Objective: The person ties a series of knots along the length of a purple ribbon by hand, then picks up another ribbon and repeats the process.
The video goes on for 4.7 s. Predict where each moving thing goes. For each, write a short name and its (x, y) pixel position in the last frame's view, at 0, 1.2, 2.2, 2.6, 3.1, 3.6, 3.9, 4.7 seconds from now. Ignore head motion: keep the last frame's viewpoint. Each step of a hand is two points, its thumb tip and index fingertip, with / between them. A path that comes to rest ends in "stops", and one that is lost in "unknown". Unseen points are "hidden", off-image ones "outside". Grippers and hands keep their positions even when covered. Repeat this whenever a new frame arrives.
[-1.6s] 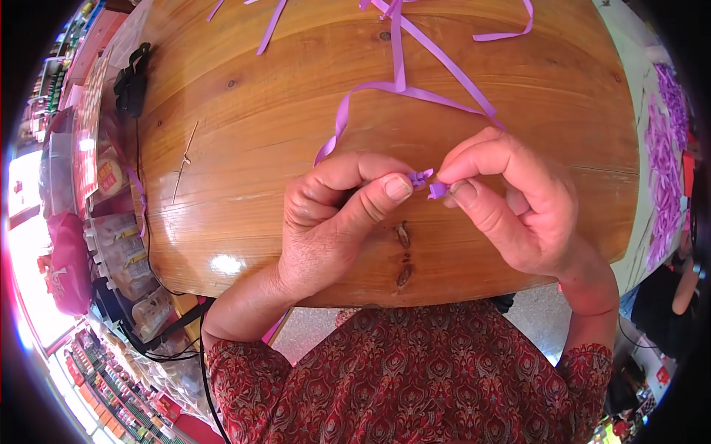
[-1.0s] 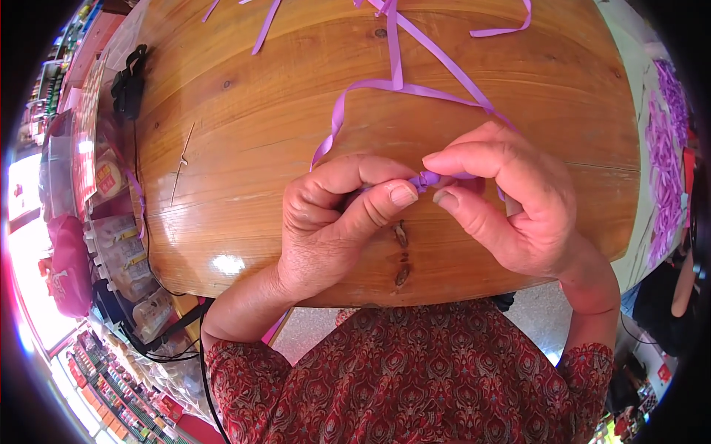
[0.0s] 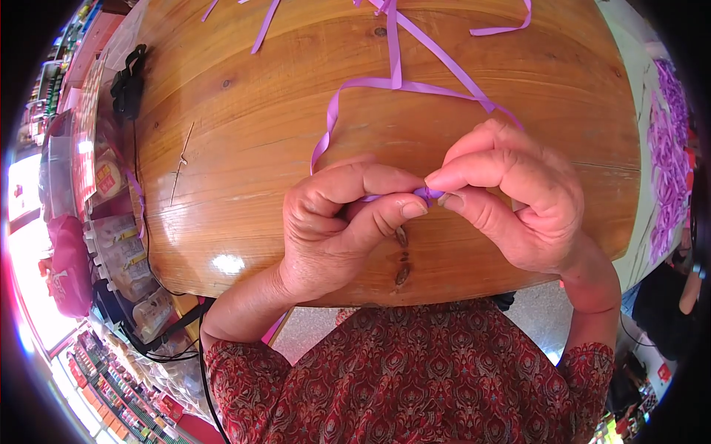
purple ribbon: (428, 194) (432, 200) (439, 212) (440, 219) (444, 243) (447, 254) (444, 232) (435, 226)
left hand: (417, 208)/(420, 193) (414, 213)/(420, 202) (424, 227)/(423, 219) (434, 232)/(429, 223) (439, 258)/(434, 245) (442, 271)/(440, 255) (441, 270)/(442, 229) (425, 247)/(426, 208)
right hand: (447, 198)/(440, 182) (449, 201)/(444, 181) (452, 219)/(446, 181) (453, 227)/(454, 198) (451, 253)/(453, 225) (445, 259)/(452, 233) (451, 248)/(455, 211) (453, 244)/(450, 200)

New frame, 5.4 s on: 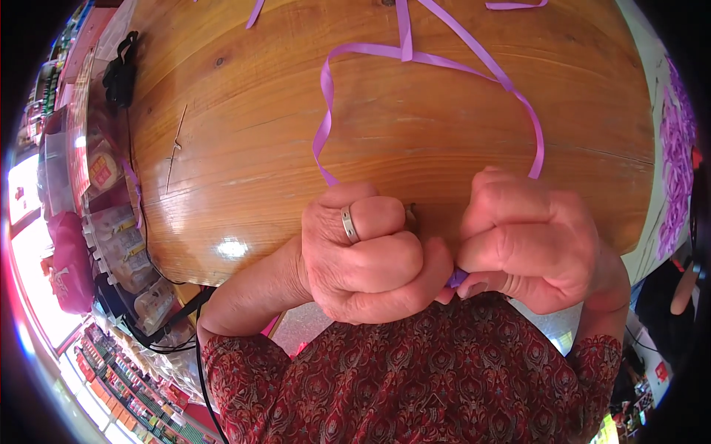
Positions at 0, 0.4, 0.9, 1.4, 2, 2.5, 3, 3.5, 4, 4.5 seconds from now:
purple ribbon: (457, 277) (457, 285) (451, 218) (456, 190) (449, 194) (452, 207) (456, 227) (457, 244) (458, 251) (462, 272)
left hand: (434, 263)/(428, 257) (434, 273)/(429, 267) (437, 215)/(439, 224) (446, 207)/(448, 142) (426, 212)/(420, 186) (436, 226)/(432, 193) (436, 244)/(433, 213) (446, 267)/(434, 242) (442, 274)/(428, 240) (438, 279)/(432, 257)
right hand: (459, 302)/(469, 266) (460, 309)/(470, 279) (457, 232)/(460, 184) (474, 201)/(475, 185) (464, 200)/(467, 172) (465, 218)/(471, 180) (454, 250)/(473, 215) (449, 276)/(471, 235) (463, 291)/(473, 244) (457, 309)/(476, 270)

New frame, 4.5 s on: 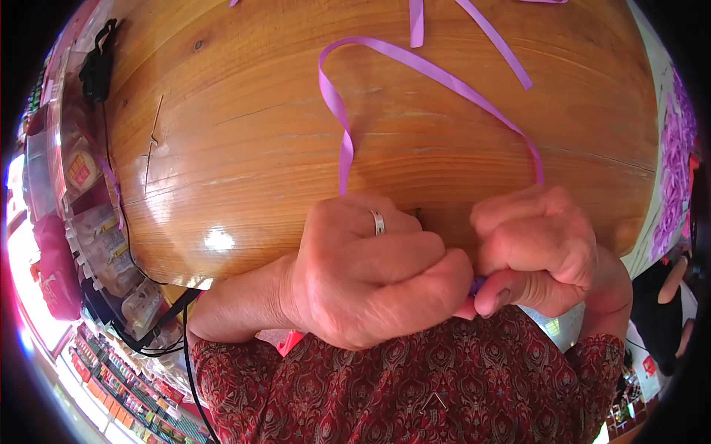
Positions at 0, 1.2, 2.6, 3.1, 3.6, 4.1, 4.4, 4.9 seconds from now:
purple ribbon: (477, 285) (466, 185) (559, 264) (608, 338) (618, 340) (605, 337) (594, 328) (563, 330)
left hand: (448, 288)/(445, 269) (433, 200)/(437, 187) (448, 249)/(458, 243) (394, 346)/(389, 329) (570, 340)/(624, 342) (559, 333)/(599, 334) (556, 312)/(593, 336) (526, 308)/(563, 335)
right hand: (474, 330)/(491, 282) (504, 193)/(512, 186) (586, 302)/(619, 265) unknown

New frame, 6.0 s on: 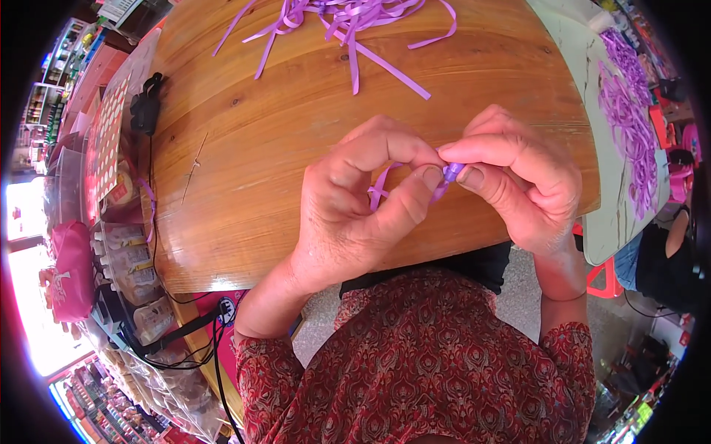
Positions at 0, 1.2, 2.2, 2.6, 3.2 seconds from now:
purple ribbon: (450, 174) (438, 149) (500, 142) (533, 115) (536, 122)
left hand: (432, 179)/(435, 166) (419, 163)/(417, 148) (397, 111)/(407, 107) (483, 79)/(481, 78) (514, 57)/(512, 38)
right hand: (454, 174)/(450, 152) (470, 157)/(459, 131) (570, 179)/(558, 155) (549, 149)/(574, 111) (553, 82)/(527, 56)

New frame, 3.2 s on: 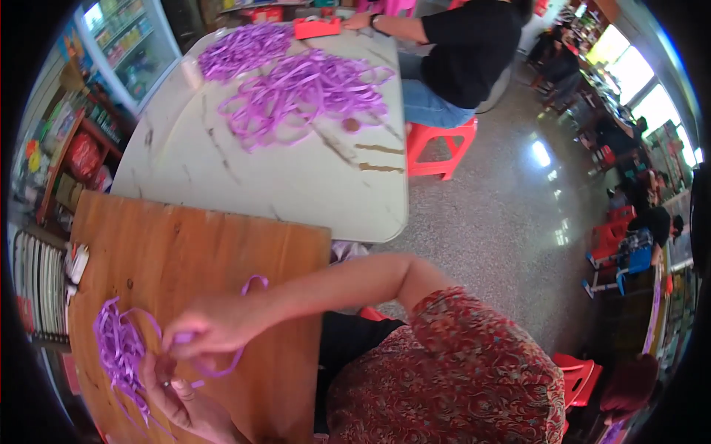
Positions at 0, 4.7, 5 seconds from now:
left hand: (169, 373)/(156, 358) (250, 364)/(244, 364) (251, 360)/(243, 362)
right hand: (179, 360)/(166, 351) (125, 365)/(119, 358) (114, 359)/(115, 357)

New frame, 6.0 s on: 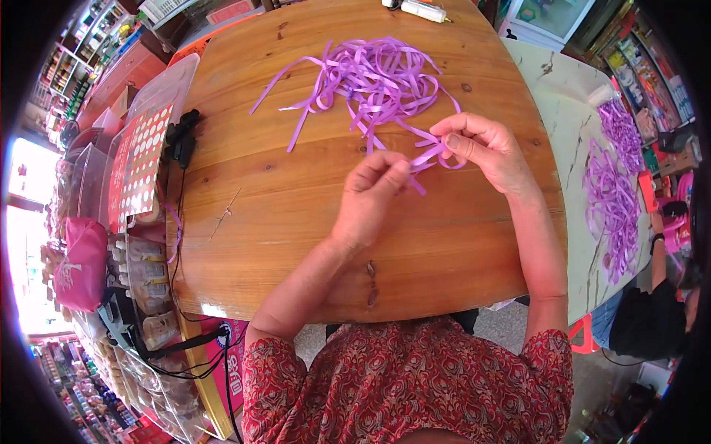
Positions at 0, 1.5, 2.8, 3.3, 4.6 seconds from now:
purple ribbon: (429, 154) (435, 189) (432, 192) (436, 202) (434, 190)
left hand: (400, 164)/(409, 163) (428, 188)/(433, 165) (422, 189)/(427, 186) (427, 191)/(429, 184) (432, 191)/(435, 189)
right hand: (451, 139)/(438, 134) (457, 187)/(447, 173) (446, 199)/(440, 184) (443, 212)/(436, 206) (440, 199)/(433, 180)

